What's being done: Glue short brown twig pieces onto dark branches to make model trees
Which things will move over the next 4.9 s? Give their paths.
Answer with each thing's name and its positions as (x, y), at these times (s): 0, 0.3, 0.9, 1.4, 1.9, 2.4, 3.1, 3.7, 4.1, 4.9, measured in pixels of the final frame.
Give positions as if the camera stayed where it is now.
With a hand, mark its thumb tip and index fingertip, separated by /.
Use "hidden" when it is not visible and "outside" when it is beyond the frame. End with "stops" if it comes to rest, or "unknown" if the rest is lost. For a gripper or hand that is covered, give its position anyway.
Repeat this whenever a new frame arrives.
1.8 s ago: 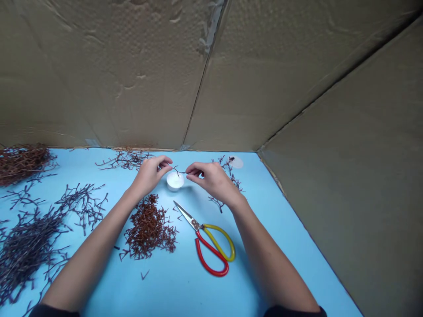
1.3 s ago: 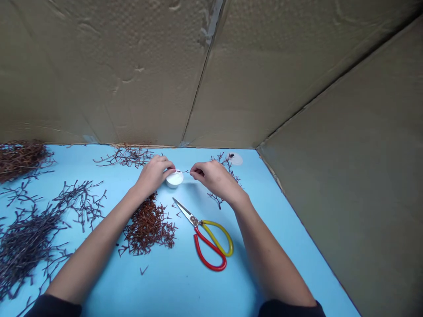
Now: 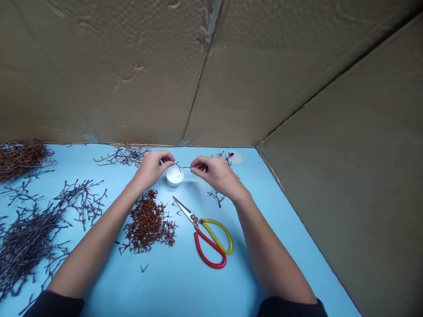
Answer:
dark forked branch: (180, 167) (180, 162) (179, 169) (176, 165) (178, 165) (155, 191) (136, 210) (134, 220) (138, 227) (144, 264)
short brown twig piece: hidden hidden hidden hidden hidden hidden (167, 241) (173, 235) (174, 246) (155, 266)
left hand: (173, 162)/(175, 163) (170, 162)/(174, 160) (170, 166)/(173, 164) (166, 163)/(168, 161) (166, 163)/(170, 160) (145, 194)/(146, 195) (121, 226)/(120, 220) (117, 238)/(116, 232) (122, 247)/(121, 247) (131, 285)/(123, 288)
right hand: (194, 168)/(191, 171) (193, 170)/(187, 168) (194, 173)/(188, 176) (190, 169)/(185, 170) (192, 168)/(186, 169) (172, 185)/(169, 187) (170, 245)/(166, 239) (176, 234)/(178, 239) (174, 239)/(176, 245) (163, 256)/(160, 259)

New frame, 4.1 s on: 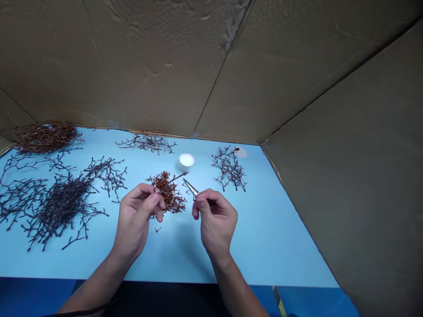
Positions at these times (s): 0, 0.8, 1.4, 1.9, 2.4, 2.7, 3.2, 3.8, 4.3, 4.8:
dark forked branch: (171, 181) (178, 199) (180, 202) (177, 201) (176, 203) (175, 204) (174, 205) (173, 203) (161, 199) (170, 203)
short brown twig piece: (195, 199) (186, 202) (184, 205) (182, 204) (180, 204) (179, 206) (179, 207) (177, 207) hidden hidden
left hand: (160, 192)/(157, 195) (173, 207)/(163, 214) (171, 209)/(164, 215) (170, 210)/(163, 216) (169, 211)/(162, 217) (169, 212)/(162, 218) (168, 214)/(161, 219) (168, 212)/(162, 219) (149, 202)/(144, 203) (158, 205)/(156, 205)
right hand: (196, 193)/(196, 200) (194, 193)/(187, 202) (193, 196)/(187, 203) (194, 198)/(186, 203) (191, 198)/(184, 201) (189, 200)/(184, 203) (186, 200)/(182, 204) (184, 200)/(181, 203) (187, 196)/(184, 192) (183, 205)/(180, 208)

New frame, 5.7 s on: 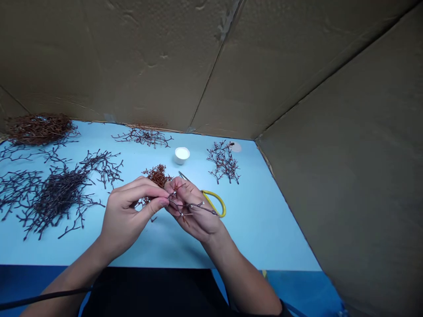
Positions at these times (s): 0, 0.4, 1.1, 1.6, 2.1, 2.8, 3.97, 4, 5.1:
dark forked branch: (186, 206) (186, 203) (181, 205) (178, 208) (176, 209) (167, 202) (154, 201) (155, 202) (155, 208)
short brown twig piece: (177, 189) (176, 193) (170, 195) (167, 199) (164, 202) hidden hidden hidden hidden
short brown twig piece: hidden hidden hidden hidden hidden hidden (181, 188) (181, 188) (169, 206)
left hand: (167, 196)/(170, 200) (165, 197)/(170, 202) (162, 200)/(166, 205) (159, 205)/(163, 209) (157, 206)/(162, 211) (151, 199)/(154, 205) (152, 194)/(148, 201) (152, 194)/(147, 202) (157, 204)/(145, 218)
right hand: (177, 182)/(174, 191) (176, 185)/(173, 191) (172, 191)/(172, 197) (169, 194)/(168, 198) (165, 198)/(164, 199) (173, 194)/(169, 193) (181, 186)/(180, 190) (181, 186)/(180, 190) (170, 203)/(167, 207)

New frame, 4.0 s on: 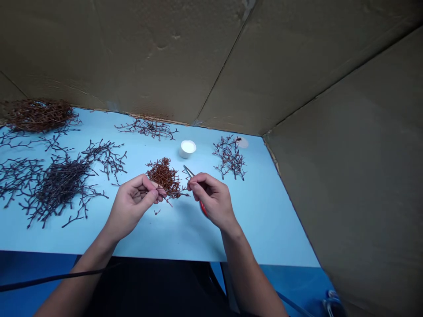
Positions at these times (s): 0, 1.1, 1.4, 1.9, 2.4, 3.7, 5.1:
dark forked branch: (163, 196) (163, 203) (163, 203) (162, 205) (160, 209) (161, 216) (164, 216)
short brown twig piece: (188, 183) (178, 201) (175, 201) (175, 203) (173, 206) (170, 216) (170, 221)
left hand: (159, 189)/(154, 196) (166, 199)/(154, 214) (166, 201)/(153, 217) (164, 201)/(152, 218) (163, 206)/(151, 223) (160, 217)/(151, 234) (158, 215)/(148, 233)
right hand: (189, 181)/(187, 185) (179, 198)/(176, 202) (176, 200)/(173, 204) (175, 201)/(171, 205) (174, 205)/(170, 209) (172, 214)/(168, 220) (176, 221)/(174, 215)

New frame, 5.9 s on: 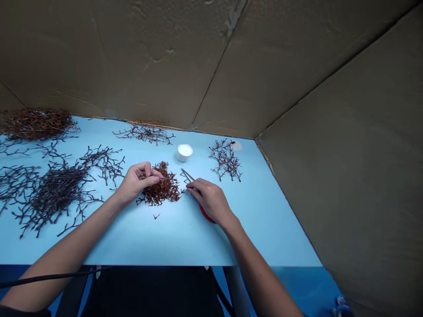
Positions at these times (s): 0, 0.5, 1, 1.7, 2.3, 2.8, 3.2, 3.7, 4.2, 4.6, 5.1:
dark forked branch: (157, 177) (163, 185) (157, 182) (161, 190) (162, 192) (160, 193) (160, 195) (160, 195) (158, 193) (161, 197) (165, 199)
short brown twig piece: (184, 189) (177, 181) (176, 185) (168, 191) (170, 191) (169, 193) (168, 196) (168, 193) (176, 188) (178, 186) (172, 191)
left hand: (162, 177)/(147, 177) (166, 185)/(152, 185) (160, 183)/(146, 183) (166, 190)/(149, 186) (169, 194)/(162, 182) (168, 196)/(161, 181) (168, 196)/(158, 183) (166, 193)/(162, 182) (165, 190)/(169, 184) (169, 197)/(170, 192) (167, 195)/(171, 196)
right hand: (189, 187)/(186, 188) (180, 180)/(177, 177) (178, 183)/(177, 181) (173, 192)/(168, 192) (173, 191)/(170, 190) (172, 192)/(169, 194) (171, 194)/(168, 197) (172, 193)/(169, 194) (179, 188)/(176, 189) (180, 186)/(179, 187) (174, 190)/(174, 188)

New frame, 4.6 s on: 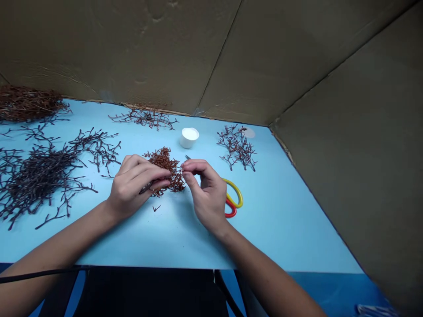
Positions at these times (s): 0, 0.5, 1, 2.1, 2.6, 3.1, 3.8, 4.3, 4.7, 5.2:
short brown twig piece: (182, 168) (175, 176) (172, 179) (170, 179) (170, 179) (169, 180) (170, 182) (168, 182) (172, 179) (173, 177)
left hand: (170, 182)/(171, 175) (168, 180)/(172, 181) (164, 179)/(168, 183) (165, 179)/(166, 182) (166, 180)/(166, 180) (164, 178)/(165, 180) (164, 181)/(168, 184) (162, 181)/(169, 184) (167, 180)/(169, 181) (163, 176)/(167, 178)
right hand: (184, 169)/(183, 170) (177, 174)/(177, 172) (178, 177)/(172, 178) (175, 179)/(171, 180) (175, 179)/(170, 181) (173, 181)/(167, 181) (172, 180)/(169, 181) (171, 182)/(167, 183) (172, 179)/(171, 178) (175, 176)/(173, 175)

